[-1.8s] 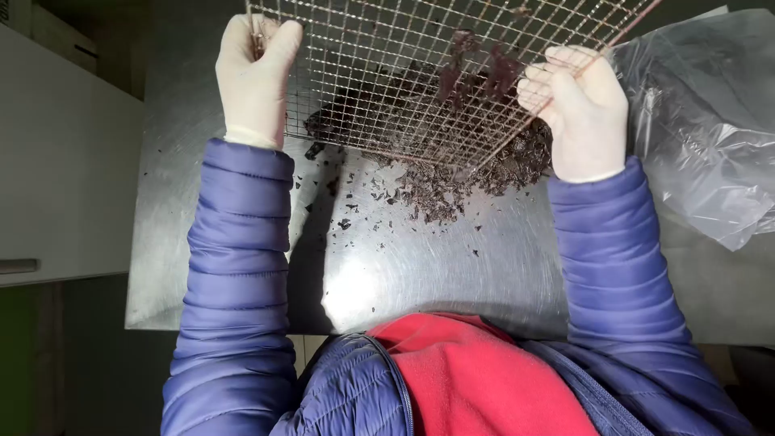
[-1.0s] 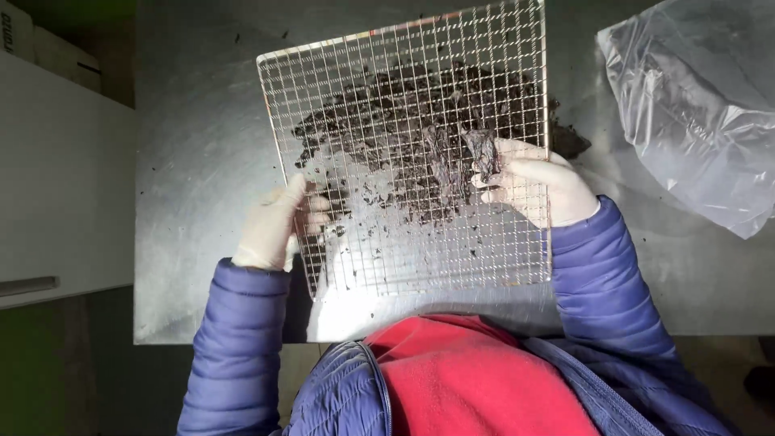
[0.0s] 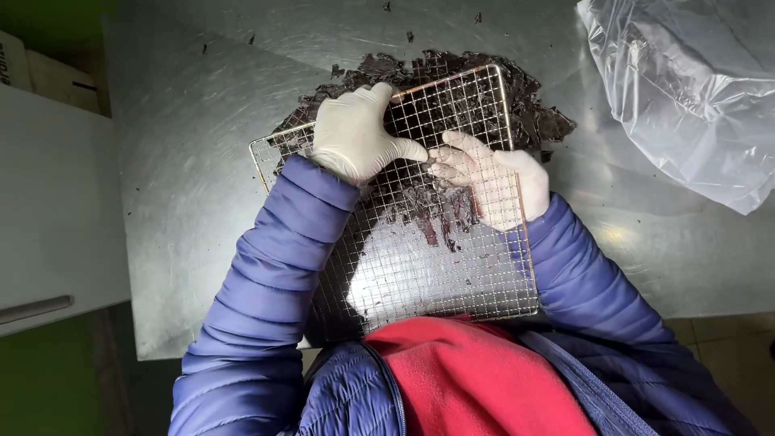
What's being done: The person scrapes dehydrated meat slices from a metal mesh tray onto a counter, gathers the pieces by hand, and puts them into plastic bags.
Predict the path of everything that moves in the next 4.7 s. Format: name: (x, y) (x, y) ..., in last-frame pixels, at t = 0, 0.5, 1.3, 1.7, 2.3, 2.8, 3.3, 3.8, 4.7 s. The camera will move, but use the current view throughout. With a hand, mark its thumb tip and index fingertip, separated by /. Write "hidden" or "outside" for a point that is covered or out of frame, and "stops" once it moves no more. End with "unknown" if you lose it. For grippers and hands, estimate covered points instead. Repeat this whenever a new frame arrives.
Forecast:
wire mesh tray: (406, 212) (401, 213) (395, 214) (394, 216) (390, 217) (390, 215) (391, 218) (383, 220) (386, 222)
short dark dried meat slice: (461, 206) (454, 207) (454, 212) (453, 214) (451, 216) (450, 214) (451, 218) (443, 215) (449, 218)
long dark dried meat slice: (424, 213) (419, 217) (418, 221) (418, 223) stops
left hand: (426, 164)/(387, 99) (417, 194)/(379, 74) (417, 193)/(380, 82) (417, 196)/(383, 86) (417, 198)/(382, 87) (413, 196)/(378, 90) (413, 198)/(381, 90) (410, 199)/(370, 91) (412, 199)/(372, 92)
right hand: (500, 156)/(443, 139) (473, 178)/(455, 167) (472, 182)/(450, 179) (475, 178)/(448, 188) (478, 189)/(443, 196) (470, 201)/(448, 198) (464, 183)/(442, 192) (451, 222)/(448, 195) (456, 208)/(462, 207)

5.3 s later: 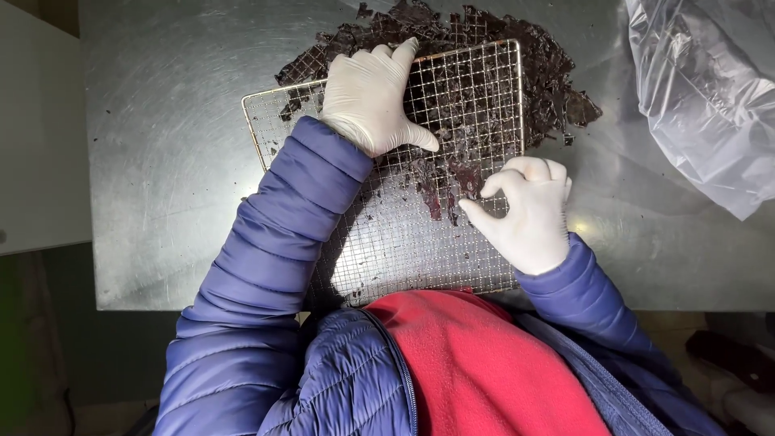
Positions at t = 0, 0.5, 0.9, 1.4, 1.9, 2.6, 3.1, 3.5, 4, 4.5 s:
wire mesh tray: (397, 182) (395, 182) (398, 181) (400, 178) (404, 167) (437, 168) (487, 182) (479, 198) (486, 193) (514, 182)
short dark dried meat slice: (467, 182) (470, 186) (554, 86) hidden hidden hidden hidden hidden hidden hidden
long dark dried meat slice: (434, 190) (434, 190) (437, 189) (435, 191) (431, 170) (469, 178) (504, 188) (496, 208) (503, 202) (531, 204)
left hand: (432, 157)/(404, 36) (430, 158)/(399, 35) (432, 158)/(402, 32) (436, 155)/(410, 25) (438, 138)/(423, 7) (476, 138)/(470, 15) (481, 157)/(446, 45) (482, 170)/(454, 71) (484, 165)/(462, 65) (519, 160)/(488, 52)
right hand: (465, 206)/(490, 196) (489, 196)/(495, 189) (564, 109)/(574, 95) (502, 174)/(462, 178) (499, 170)/(457, 170) (532, 170)/(488, 171) (589, 165)/(547, 174) (551, 190)/(537, 160) (568, 190)/(533, 178) (587, 176)/(537, 181)

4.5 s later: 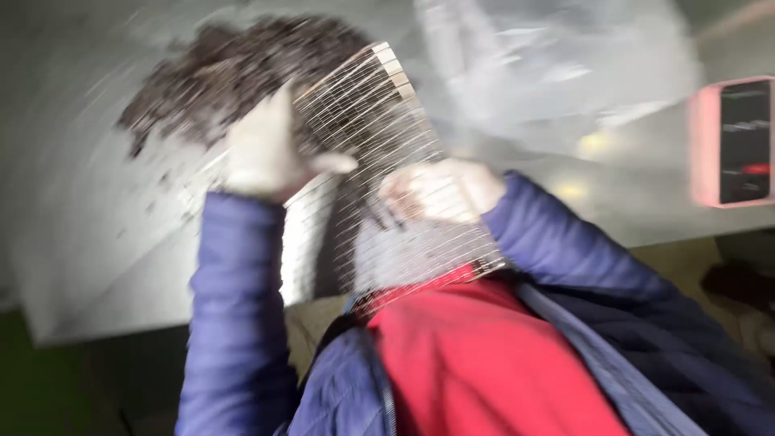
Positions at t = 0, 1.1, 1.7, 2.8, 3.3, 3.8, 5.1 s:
wire mesh tray: (357, 194) (310, 214) (310, 220) (308, 209) (317, 208) (318, 207) (310, 203)
long dark dried meat slice: (380, 211) (329, 233) (327, 241) (330, 225) (339, 225) (342, 223) (334, 257)
left hand: (353, 172)/(290, 79) (312, 224)/(252, 82) (313, 232)/(256, 85) (307, 220)/(239, 81) (309, 223)/(241, 83) (307, 218)/(242, 84) (333, 287)/(354, 265)
right hand: (427, 173)/(389, 186) (410, 176)/(351, 181) (416, 178)/(345, 192) (438, 164)/(371, 181) (458, 183)/(402, 197) (455, 189)/(402, 205) (405, 167)/(356, 190)

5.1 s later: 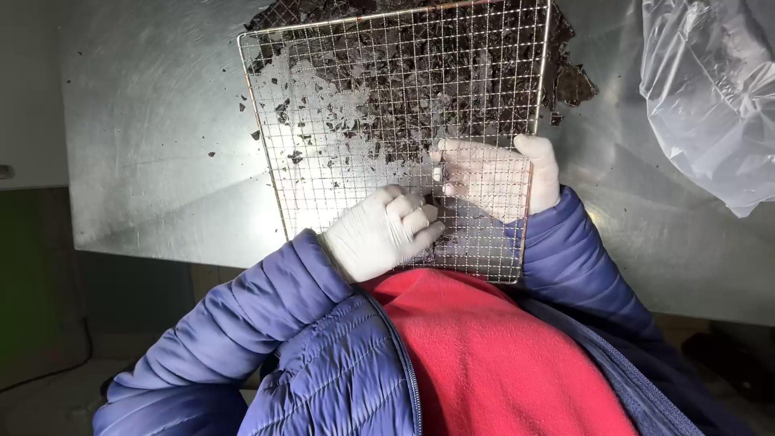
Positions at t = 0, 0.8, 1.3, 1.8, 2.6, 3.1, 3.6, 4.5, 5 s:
wire mesh tray: (400, 145) (395, 152) (399, 151) (423, 130) (450, 103) (448, 110) (440, 116) (451, 120) (466, 133)
long dark dried meat slice: (431, 206) (449, 100) (341, 65) (260, 38) (291, 27) stops
small dried meat scrap: (438, 240) (434, 242) (437, 243) (444, 224) (452, 207) hidden hidden hidden hidden
left hand: (410, 238)/(440, 220) (443, 115)/(428, 107) (374, 28)/(377, 18) (249, 18)/(242, 8) (439, 215)/(451, 203) (304, 64)/(308, 52) (444, 126)/(438, 72) (258, 109)/(212, 75) (323, 110)/(355, 116)
right hand: (524, 130)/(448, 144) (513, 141)/(446, 139) (518, 135)/(448, 133) (548, 113)/(471, 101) (557, 117)/(490, 100) (560, 115)/(491, 99) (555, 118)/(487, 104) (575, 116)/(505, 102) (602, 111)/(528, 103)

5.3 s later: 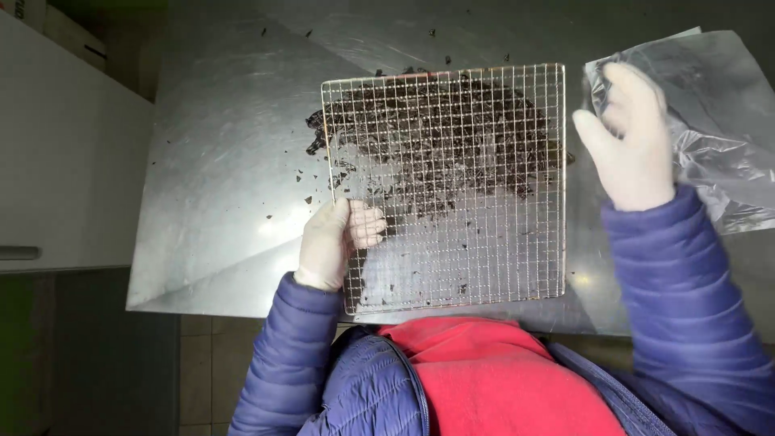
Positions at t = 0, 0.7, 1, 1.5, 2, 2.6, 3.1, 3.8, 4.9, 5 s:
wire mesh tray: (451, 191) (478, 216) (484, 221) (487, 218) (488, 219) (492, 184) (511, 189) (456, 125) (438, 109) (438, 111)
left hand: (340, 199)/(361, 205) (380, 220)/(396, 226) (386, 219)/(404, 227) (388, 219)/(406, 228) (388, 220)/(404, 228) (357, 199)/(381, 207) (378, 189)/(402, 201) (329, 171)/(358, 170) (344, 167)/(368, 162) (344, 167)/(368, 162)
right hand: (582, 115)/(588, 83) (434, 148)/(453, 122) (455, 151)/(463, 124) (487, 144)/(494, 140) (488, 159)/(490, 146) (678, 30)/(618, 15) (517, 108)/(489, 93) (512, 181)/(482, 167) (455, 199)/(454, 196) (455, 199)/(454, 196)

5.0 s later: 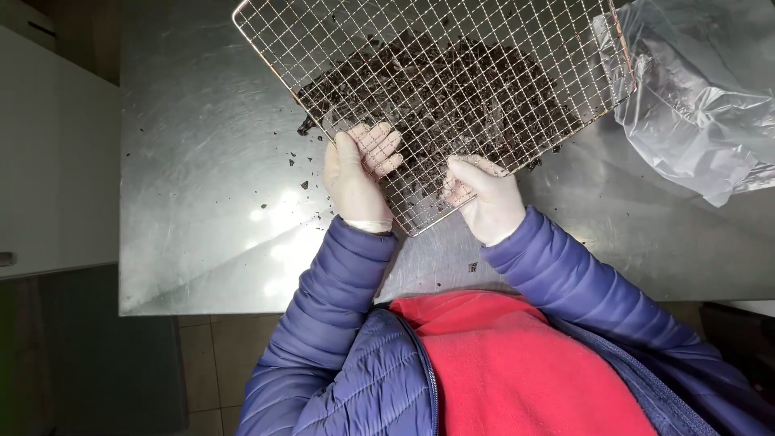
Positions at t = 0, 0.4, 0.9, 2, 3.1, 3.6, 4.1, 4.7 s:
wire mesh tray: (436, 67) (433, 67) (442, 67) (423, 64) (427, 68) (428, 66) (417, 60) (424, 58)
right hand: (456, 165)/(455, 161) (463, 166)/(463, 152) (467, 168)/(460, 150) (448, 192)/(443, 188) (450, 191)/(445, 185) (450, 190)/(448, 187) (450, 198)/(441, 179) (450, 195)/(444, 180)

